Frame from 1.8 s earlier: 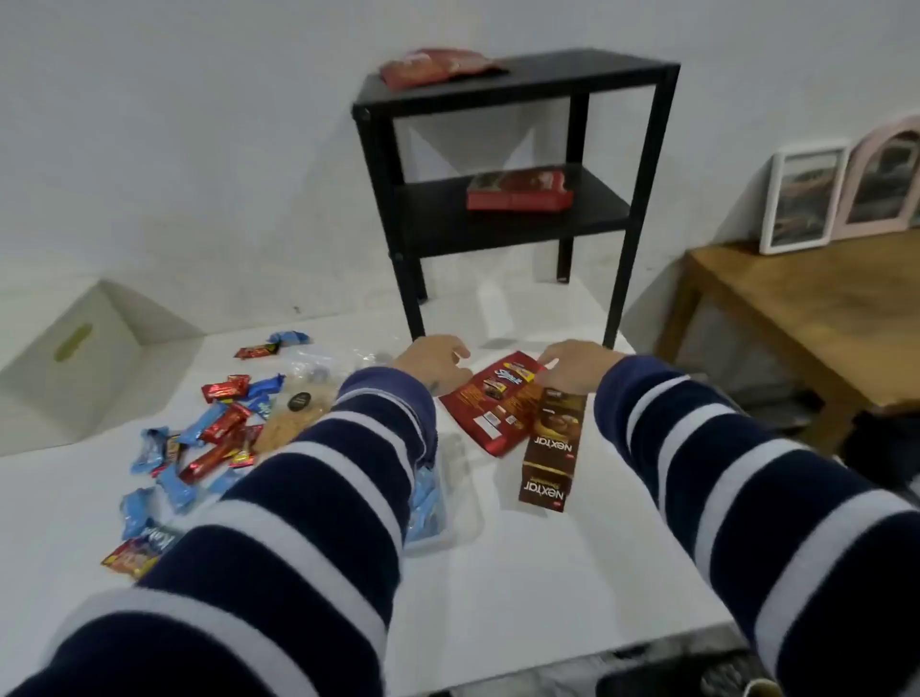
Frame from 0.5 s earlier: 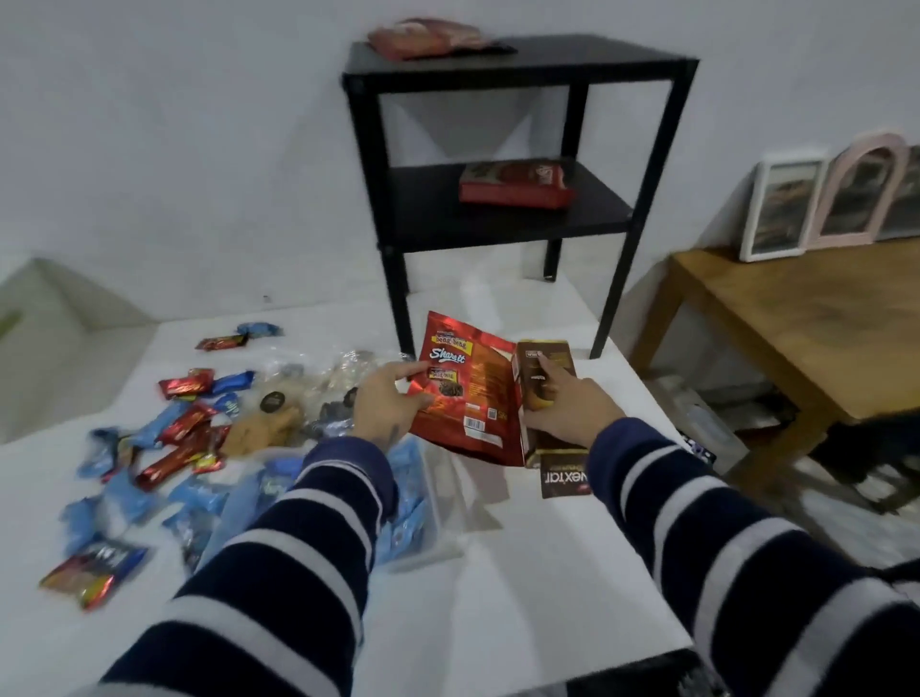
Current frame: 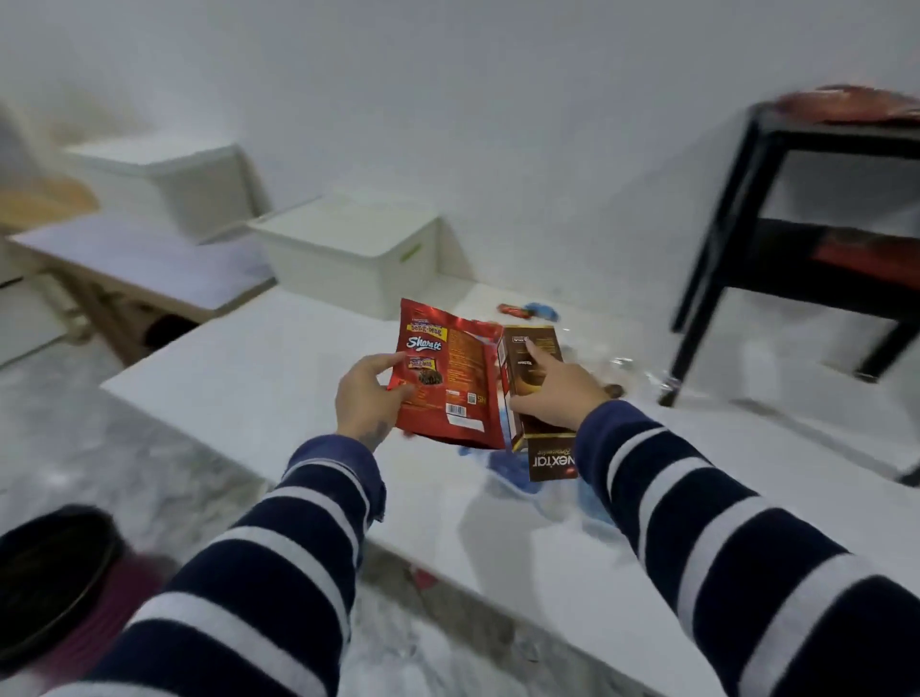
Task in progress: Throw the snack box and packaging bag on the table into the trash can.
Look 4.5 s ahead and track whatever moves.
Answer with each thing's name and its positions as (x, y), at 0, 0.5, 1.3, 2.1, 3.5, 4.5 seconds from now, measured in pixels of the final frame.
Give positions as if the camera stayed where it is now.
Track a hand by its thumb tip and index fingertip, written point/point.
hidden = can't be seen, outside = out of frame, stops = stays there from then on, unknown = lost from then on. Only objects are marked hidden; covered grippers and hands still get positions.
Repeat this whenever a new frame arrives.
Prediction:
red Share It snack pouch: (450, 375) (48, 447) outside outside hidden hidden
brown Nextar snack box: (535, 395) (140, 414) outside outside hidden hidden
left hand: (413, 385)/(406, 354) (11, 469)/outside outside outside (342, 393)/(368, 367) (874, 117)/(899, 104)
right hand: (500, 396)/(528, 335) (122, 430)/(151, 365) outside outside/(13, 503) (386, 400)/(416, 386) (843, 291)/(856, 280)

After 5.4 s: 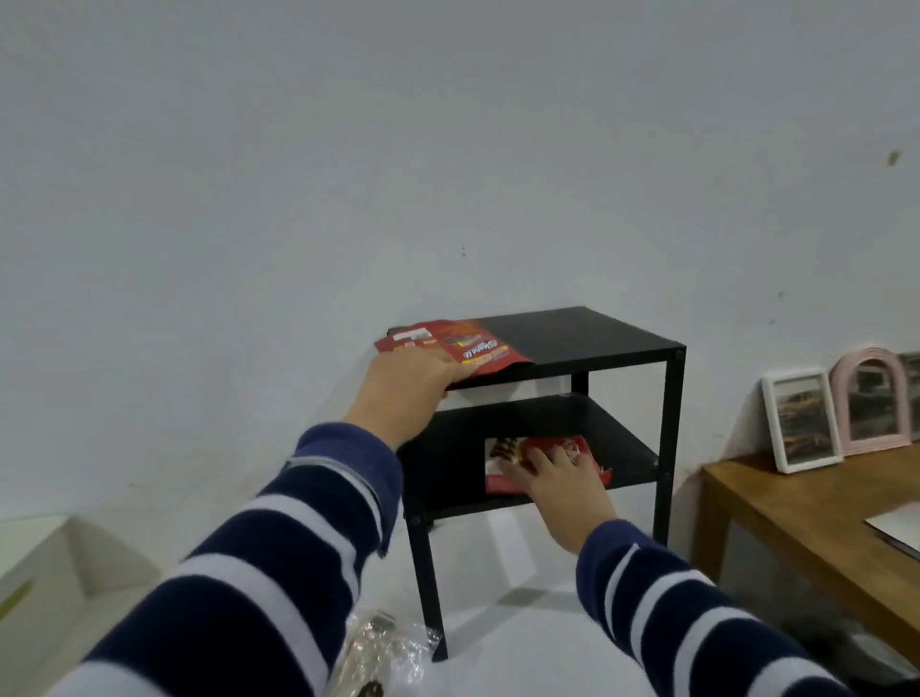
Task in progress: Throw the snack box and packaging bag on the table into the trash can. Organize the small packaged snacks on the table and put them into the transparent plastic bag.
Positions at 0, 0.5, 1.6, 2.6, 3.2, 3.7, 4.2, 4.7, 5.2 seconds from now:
red Share It snack pouch: (457, 346) (242, 373) hidden hidden hidden hidden hidden hidden hidden
red snack box: (543, 461) (410, 488) hidden hidden hidden hidden hidden hidden hidden
left hand: (446, 380)/(485, 348) (60, 371)/(104, 329) unknown
right hand: (540, 507)/(502, 453) (435, 526)/(392, 434) unknown

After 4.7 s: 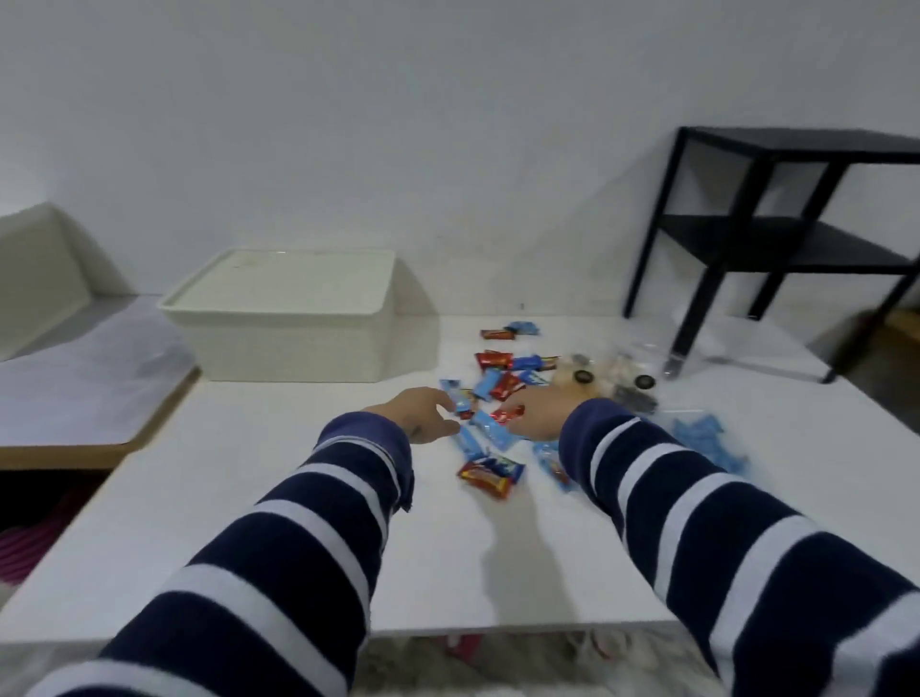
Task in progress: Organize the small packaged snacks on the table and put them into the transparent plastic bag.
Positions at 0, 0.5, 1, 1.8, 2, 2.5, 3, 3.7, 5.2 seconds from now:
clear bag of orange crackers: (575, 379) (574, 390) (573, 404) (573, 404) (575, 402) (575, 402) (577, 400) (576, 397) (574, 388)
left hand: (459, 423)/(453, 409) (581, 398)/(567, 382) (582, 396)/(557, 364) (573, 399)/(564, 350) (572, 399)/(566, 349) (571, 401)/(563, 350) (569, 401)/(562, 351) (569, 401)/(562, 353) (579, 374)/(573, 351)
right hand: (508, 422)/(505, 411) (624, 390)/(609, 386) (624, 354)/(613, 338) (619, 344)/(612, 345) (609, 342)/(606, 344) (600, 338)/(598, 342) (591, 336)/(587, 337) (576, 329)/(572, 331) (593, 334)/(589, 330)

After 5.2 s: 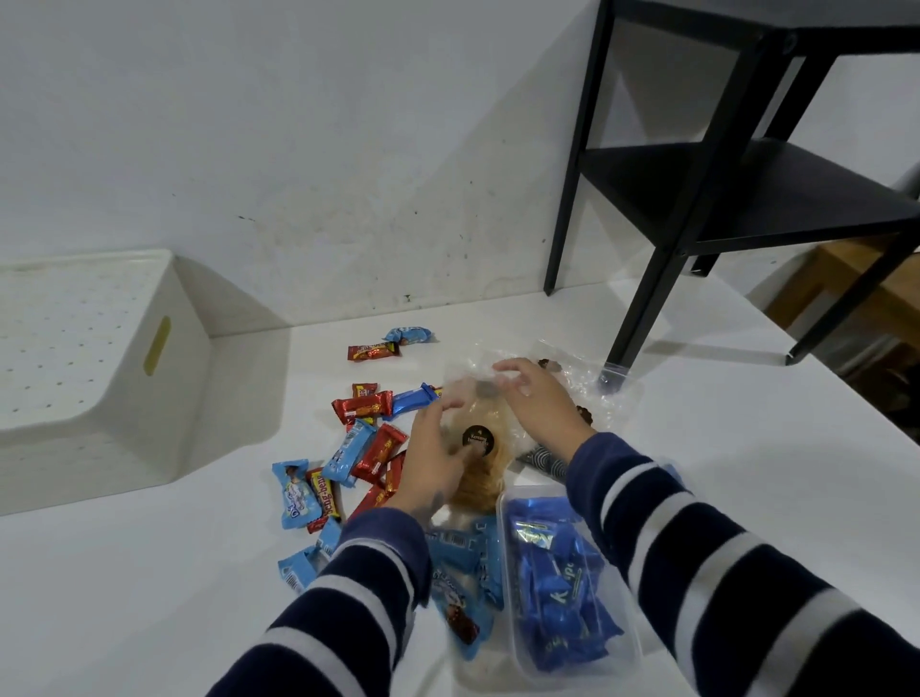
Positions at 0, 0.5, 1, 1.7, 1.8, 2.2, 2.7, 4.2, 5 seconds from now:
clear bag of orange crackers: (479, 448) (456, 424) (312, 343) (263, 321) stops
clear bag of pale nuts: (484, 387) hidden hidden hidden hidden hidden (496, 392) (472, 455) (474, 463)
left hand: (480, 440)/(468, 404) (440, 421)/(408, 376) (319, 434)/(282, 398) (320, 436)/(285, 398) (321, 436)/(284, 398) (318, 419)/(301, 396) (511, 398)/(484, 364) (482, 484)/(448, 416) (484, 496)/(452, 421)
right hand: (495, 378)/(490, 365) (482, 420)/(458, 359) (332, 326)/(309, 280) (286, 316)/(264, 275) (293, 320)/(269, 289) (351, 377)/(336, 366) (540, 361)/(513, 345) (495, 392)/(491, 397) (478, 387)/(476, 394)

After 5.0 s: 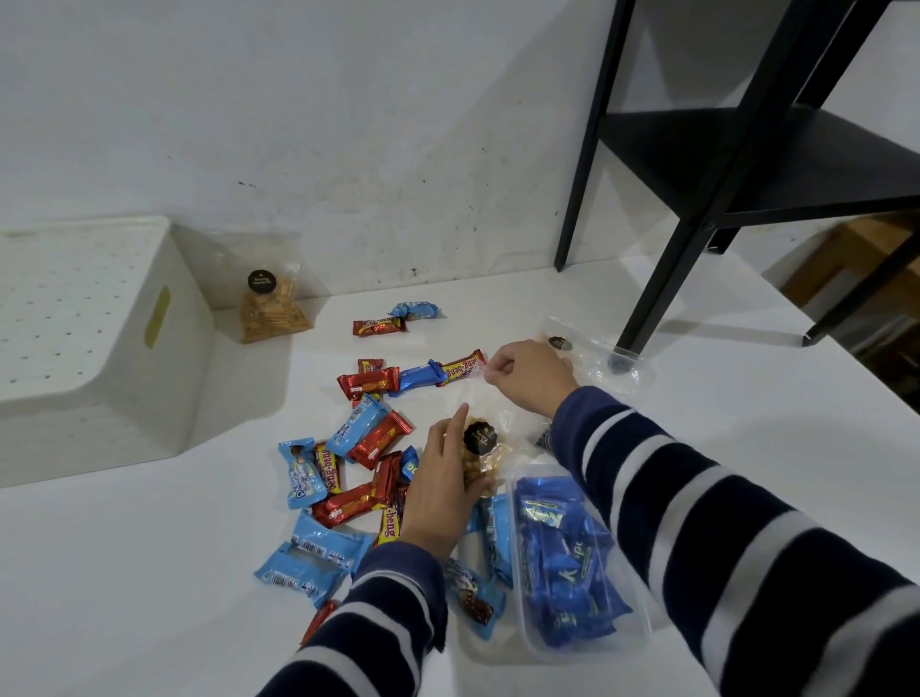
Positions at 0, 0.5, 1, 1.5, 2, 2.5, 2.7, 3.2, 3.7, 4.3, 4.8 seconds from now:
clear bag of pale nuts: (483, 441) (480, 439) (474, 427) (480, 435) (482, 435) (469, 424) (458, 395) (419, 258) (336, 289) stops
clear bag of dark striped cookies: (545, 440) (545, 440) (545, 440) (545, 440) (545, 440) (545, 440) (545, 440) hidden hidden hidden (593, 400)
left hand: (493, 475)/(462, 399) (492, 471)/(459, 397) (483, 460)/(450, 387) (475, 367)/(479, 382) (480, 377)/(484, 384) (449, 428)/(457, 385) (446, 393)/(440, 352) (412, 327)/(403, 303) (379, 371)/(372, 332) (442, 362)/(441, 336) (622, 432)/(561, 365)
right hand: (489, 365)/(486, 372) (471, 363)/(473, 366) (531, 388)/(504, 383) (506, 388)/(487, 386) (502, 367)/(497, 376) (486, 426)/(472, 376) (475, 415)/(455, 359) (444, 267)/(419, 216) (361, 297)/(335, 249) (450, 328)/(431, 320) (631, 363)/(620, 347)

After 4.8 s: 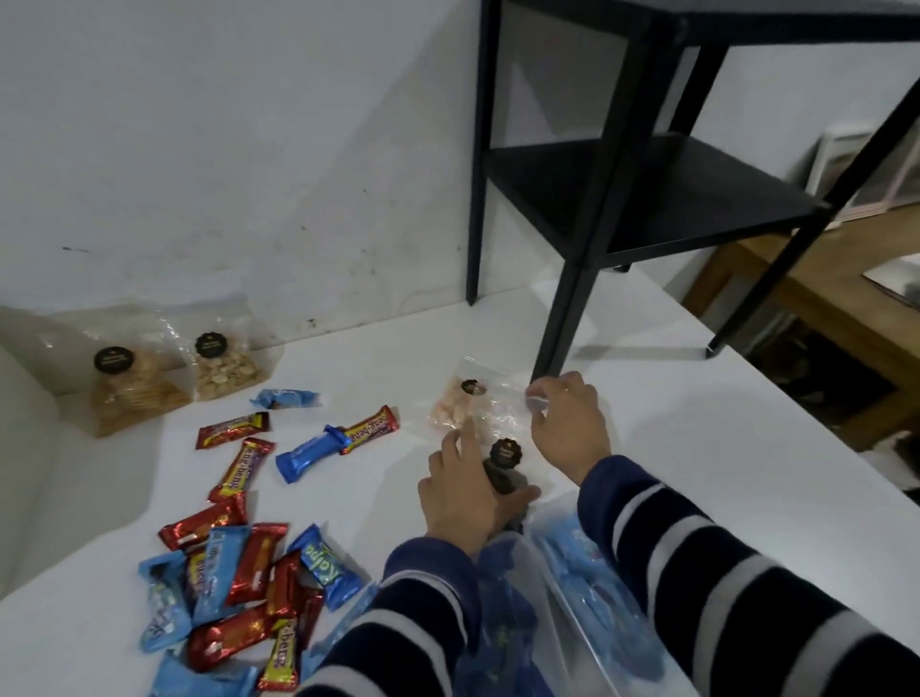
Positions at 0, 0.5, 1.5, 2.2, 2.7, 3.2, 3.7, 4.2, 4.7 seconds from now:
clear bag of dark striped cookies: (503, 457) (470, 469) (378, 513) (377, 509) (380, 509) (379, 499) (376, 514) stops
left hand: (537, 487)/(471, 417) (470, 518)/(435, 419) (398, 549)/(358, 447) (399, 551)/(362, 448) (402, 547)/(365, 447) (404, 535)/(355, 441) (378, 422)/(387, 440) (381, 436)/(389, 446) (389, 462)/(378, 441)
right hand: (540, 408)/(529, 390) (532, 420)/(523, 410) (431, 434)/(438, 433) (412, 415)/(413, 416) (395, 408)/(400, 415) (438, 422)/(436, 418) (422, 442)/(404, 434) (400, 424)/(407, 437) (404, 418)/(399, 429)

